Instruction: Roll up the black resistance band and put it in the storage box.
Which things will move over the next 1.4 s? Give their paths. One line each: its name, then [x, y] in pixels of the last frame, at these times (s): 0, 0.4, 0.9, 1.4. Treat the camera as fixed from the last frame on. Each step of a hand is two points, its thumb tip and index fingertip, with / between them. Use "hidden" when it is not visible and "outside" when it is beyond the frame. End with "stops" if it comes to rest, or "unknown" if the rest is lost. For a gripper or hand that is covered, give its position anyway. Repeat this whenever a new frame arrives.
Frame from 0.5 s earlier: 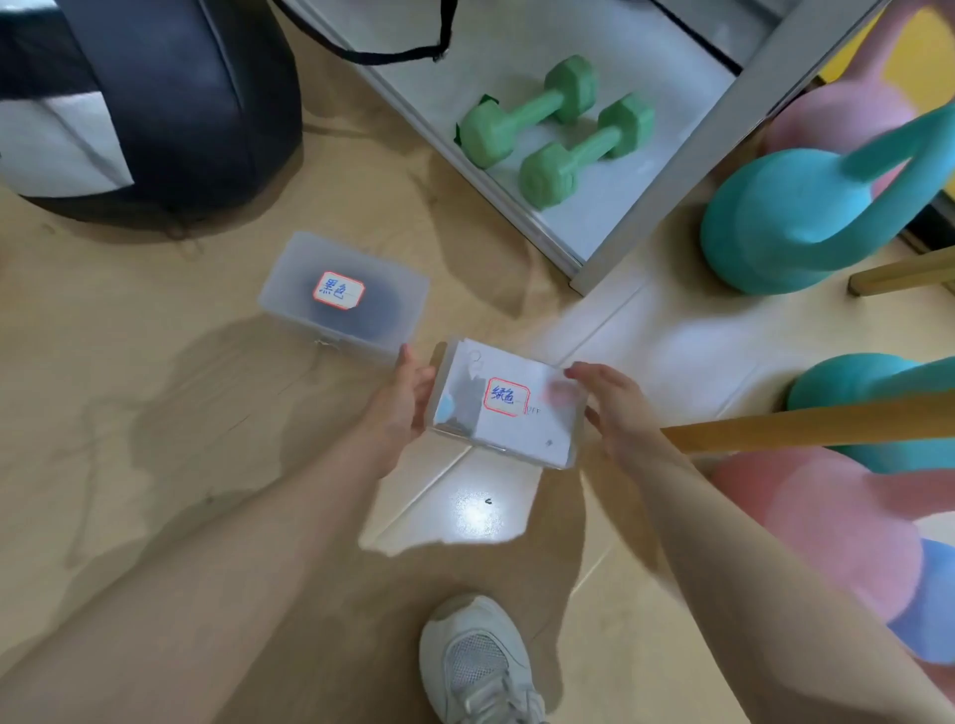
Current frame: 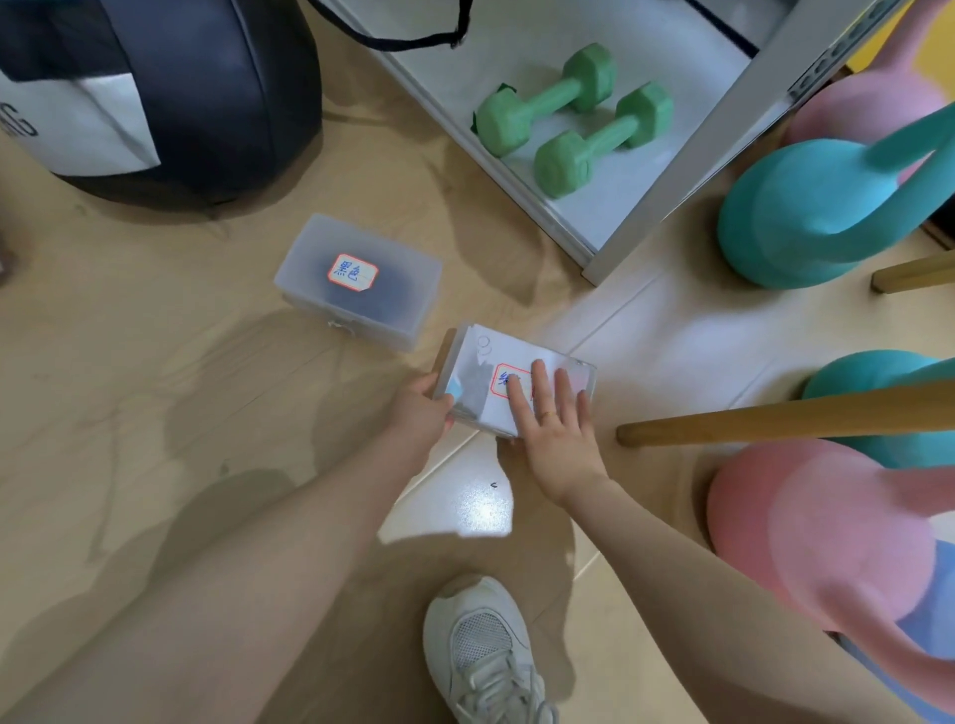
translucent storage box with black band inside: [358, 279] [358, 279] [403, 267] [457, 206]
clear storage box with white patterned insert: [515, 384] [515, 377] [521, 363] [557, 299]
left hand: [452, 398]/[446, 372] [425, 340]/[382, 348] [411, 297]/[372, 273] [468, 238]/[420, 214]
right hand: [517, 426]/[519, 369] [519, 396]/[560, 356] [547, 375]/[562, 385] [580, 344]/[586, 339]

